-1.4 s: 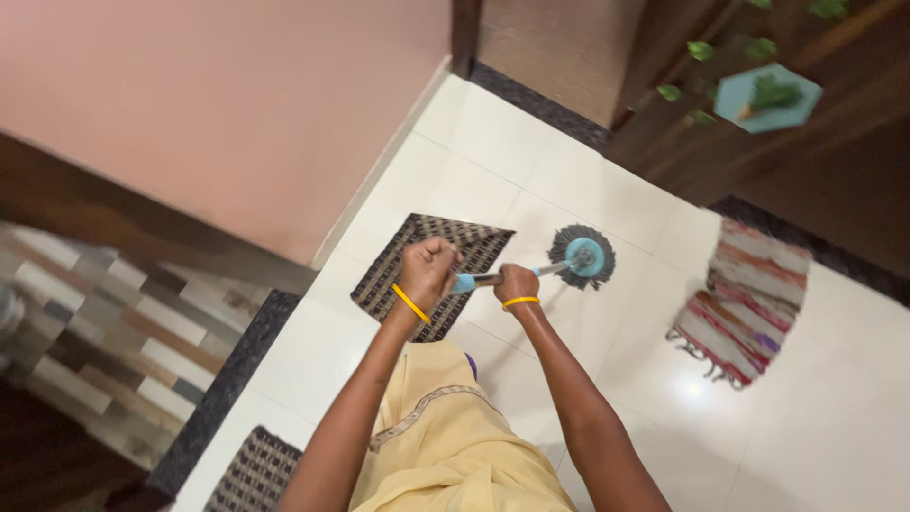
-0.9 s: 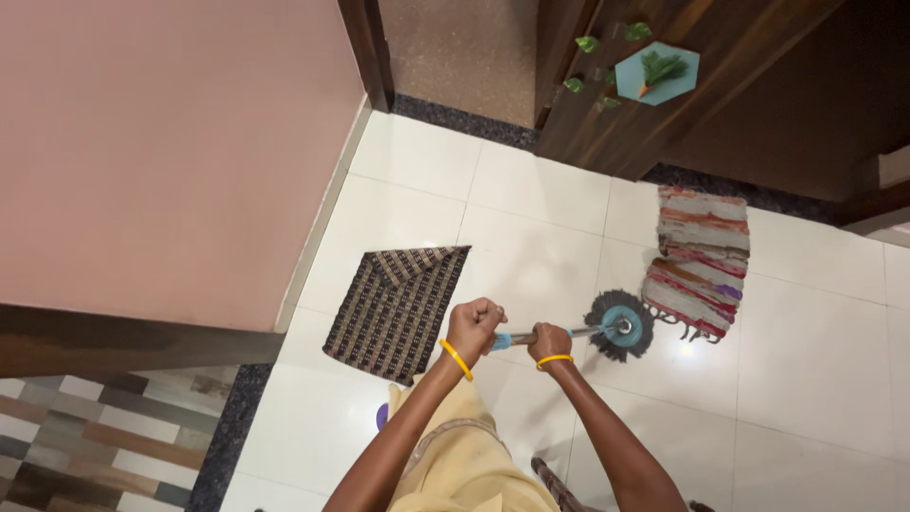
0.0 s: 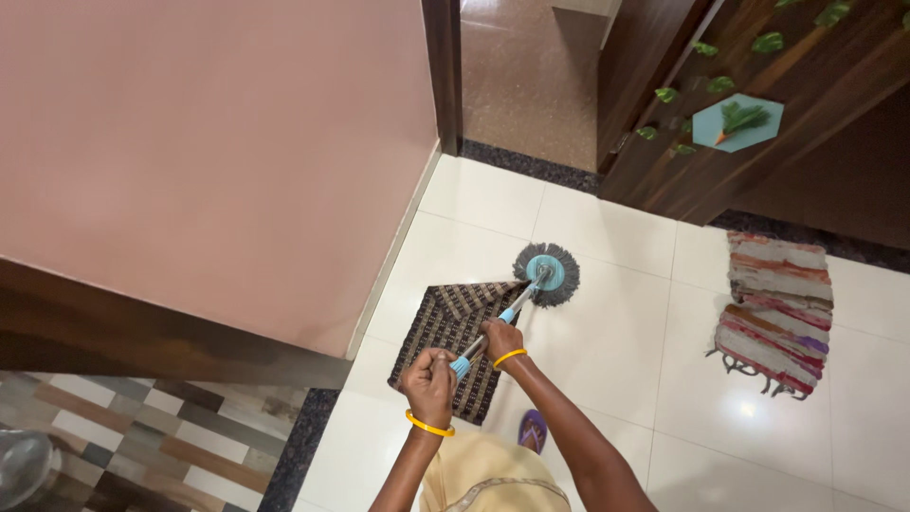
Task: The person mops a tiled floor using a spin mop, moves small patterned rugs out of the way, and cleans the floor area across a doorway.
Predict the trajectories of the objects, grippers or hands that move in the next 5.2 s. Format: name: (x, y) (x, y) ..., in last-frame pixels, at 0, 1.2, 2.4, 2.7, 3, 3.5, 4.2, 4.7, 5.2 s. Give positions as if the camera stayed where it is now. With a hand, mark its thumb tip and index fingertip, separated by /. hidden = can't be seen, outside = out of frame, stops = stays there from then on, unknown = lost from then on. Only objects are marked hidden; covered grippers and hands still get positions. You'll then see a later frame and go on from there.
spin mop with blue and grey head: (545, 273) (749, 230) (602, 280) (632, 247) (690, 212) (768, 232) (770, 240) (815, 247) (865, 249)
left hand: (447, 352)/(457, 360) (683, 274)/(680, 287) (552, 318)/(553, 328) (592, 289)/(598, 296) (655, 253)/(661, 260) (714, 227)/(715, 238) (775, 210)/(786, 194) (848, 217)/(847, 211) (868, 210)/(866, 214)
right hand: (488, 337)/(487, 332) (667, 285)/(667, 282) (538, 320)/(540, 313) (574, 295)/(575, 289) (628, 265)/(626, 260) (671, 263)/(674, 259) (700, 248)/(699, 252) (761, 267)/(769, 262) (848, 326)/(849, 323)

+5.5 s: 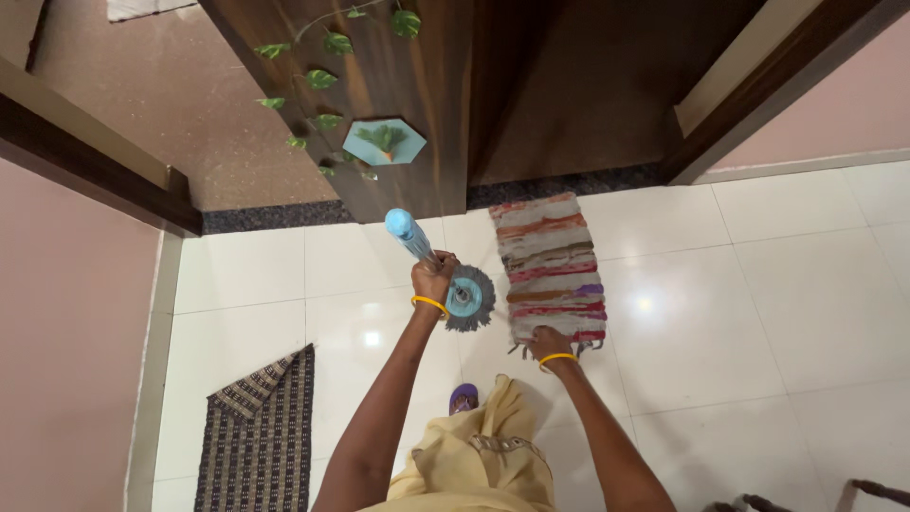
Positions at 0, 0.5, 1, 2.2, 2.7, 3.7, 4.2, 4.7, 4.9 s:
spin mop with blue and grey head: (464, 296) (486, 283) (512, 260) (469, 290) (492, 280) (557, 275) (557, 275) (581, 224) (543, 211)
multicolored striped rag rug: (550, 272) (550, 272) (550, 272) (589, 254) (571, 265) (590, 341) (582, 295) (599, 202) (619, 172)
left hand: (453, 262)/(454, 262) (461, 258)/(458, 255) (487, 267)/(483, 264) (434, 323)/(437, 325) (488, 353)/(487, 353) (504, 303)/(508, 307) (521, 266)/(522, 273) (553, 167)/(550, 179) (546, 139)/(542, 151)
right hand: (526, 340)/(532, 337) (561, 310)/(558, 302) (609, 324)/(605, 321) (560, 338)/(558, 334) (564, 328)/(563, 315) (633, 284)/(631, 277) (627, 229)/(618, 222) (695, 103)/(692, 107) (703, 56)/(704, 63)

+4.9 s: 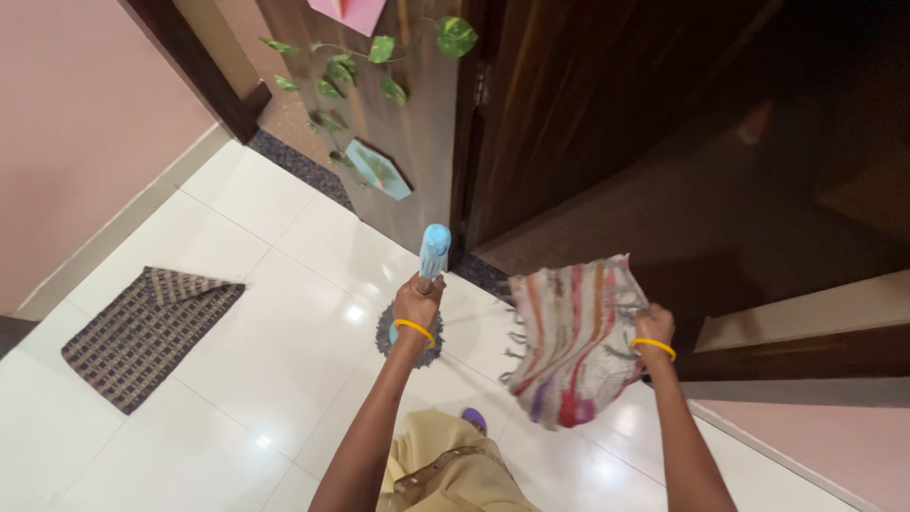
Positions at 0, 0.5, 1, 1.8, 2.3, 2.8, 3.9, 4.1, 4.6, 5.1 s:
spin mop with blue and grey head: (398, 330) (449, 299) (418, 312) (174, 386) (219, 307) (325, 308) (383, 411) (292, 387) (242, 359) (422, 369)
multicolored striped rag rug: (576, 338) (629, 293) (600, 305) stops
left hand: (441, 281)/(439, 286) (445, 262)/(445, 259) (420, 289)/(410, 266) outside (68, 469)/(94, 466) (187, 405)/(204, 417) (211, 376)/(230, 384) (52, 435)/(80, 440) outside (238, 403)/(250, 413)
right hand: (639, 309)/(639, 315) (574, 232)/(577, 226) (409, 318)/(410, 308) (193, 414)/(188, 406) (234, 373)/(229, 369) (311, 352)/(313, 348) (332, 383)/(343, 376) (248, 398)/(254, 393) (195, 409)/(200, 406) (345, 393)/(352, 392)

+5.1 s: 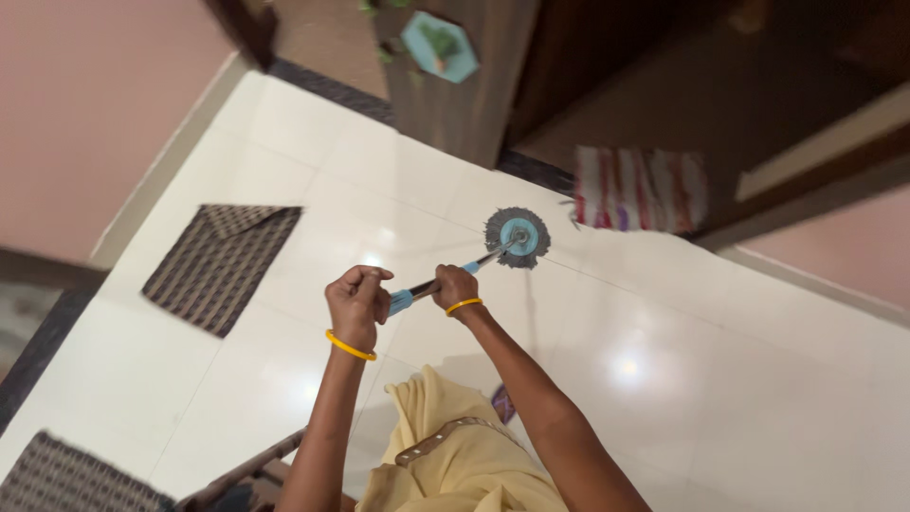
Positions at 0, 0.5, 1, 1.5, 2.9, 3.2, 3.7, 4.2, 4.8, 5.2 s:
spin mop with blue and grey head: (518, 238) (687, 320) (711, 412) (598, 287) (708, 304) (639, 291) (469, 195) (460, 195) (642, 282) (620, 259)
left hand: (374, 270)/(386, 278) (583, 289)/(587, 302) (606, 312)/(602, 328) (464, 199)/(465, 216) (597, 265)/(595, 280) (545, 254)/(546, 269) (317, 209)/(330, 220) (305, 200)/(316, 212) (515, 257)/(519, 268) (504, 234)/(516, 247)
right hand: (434, 286)/(440, 284) (585, 318)/(589, 319) (603, 360)/(604, 363) (496, 263)/(497, 262) (601, 300)/(607, 301) (553, 289)/(556, 292) (392, 245)/(393, 241) (389, 238)/(393, 241) (544, 295)/(549, 295) (532, 277)/(539, 278)

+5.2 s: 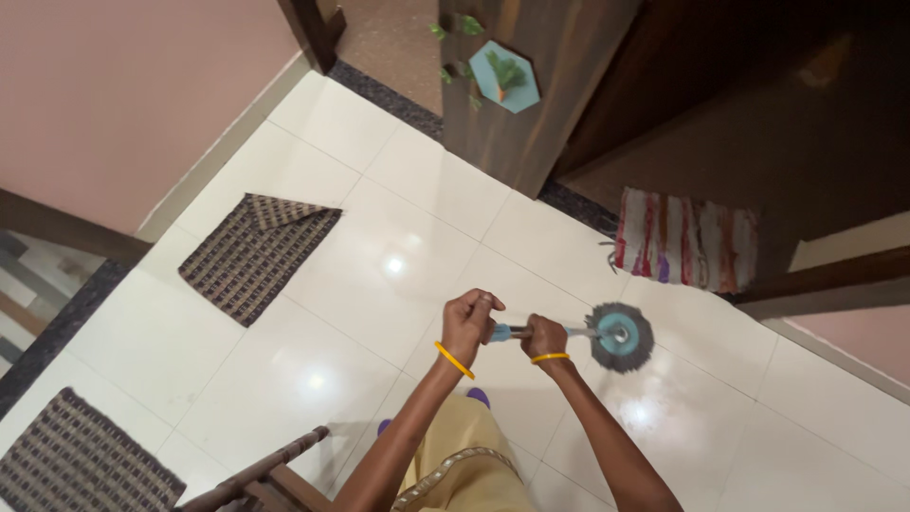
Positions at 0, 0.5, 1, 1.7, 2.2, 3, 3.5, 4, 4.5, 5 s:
spin mop with blue and grey head: (617, 336) (454, 224) (262, 271) (480, 285) (530, 304) (349, 145) (269, 68) outside outside outside
left hand: (486, 294)/(497, 311) (354, 336)/(369, 341) (68, 361)/(92, 363) (337, 264)/(345, 276) (397, 268)/(405, 284) (235, 174)/(252, 182) (189, 148)/(201, 149) (234, 45)/(240, 45) outside outside
right hand: (523, 329)/(530, 332) (410, 310)/(408, 305) (240, 338)/(245, 334) (409, 300)/(423, 301) (450, 306)/(464, 309) (328, 210)/(331, 209) (275, 167)/(272, 163) (277, 82)/(275, 73) (292, 5)/outside outside

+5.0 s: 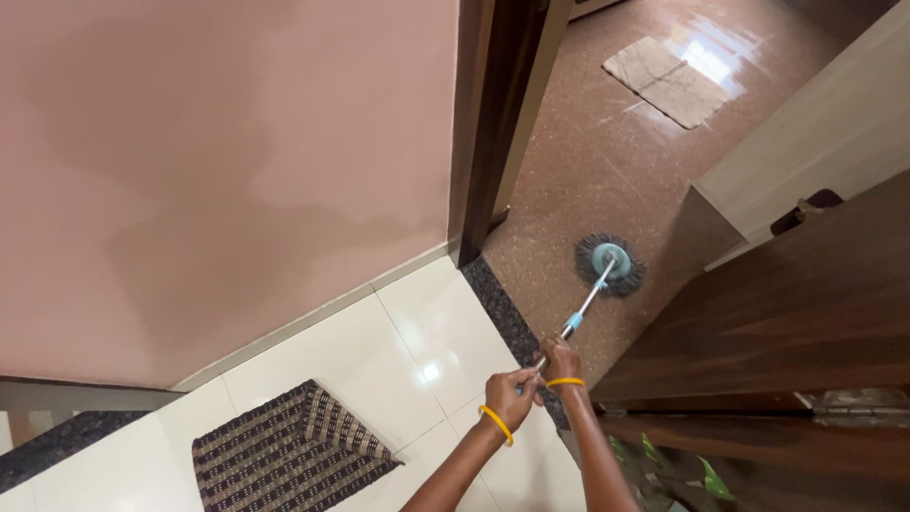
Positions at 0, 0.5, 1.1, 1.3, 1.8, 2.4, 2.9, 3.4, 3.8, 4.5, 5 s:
spin mop with blue and grey head: (610, 263) (569, 318) (393, 361) (407, 352) (514, 328) (541, 411) (463, 497) (468, 496) (481, 486) outside outside
left hand: (535, 379)/(541, 382) (470, 407)/(482, 409) (249, 492)/(267, 488) (258, 489)/(272, 488) (421, 479)/(428, 486) (426, 511)/outside outside outside outside outside outside
right hand: (538, 355)/(540, 351) (484, 382)/(494, 387) (320, 444)/(335, 435) (333, 441)/(340, 436) (451, 435)/(456, 431) (452, 468)/(465, 473) outside outside outside outside outside

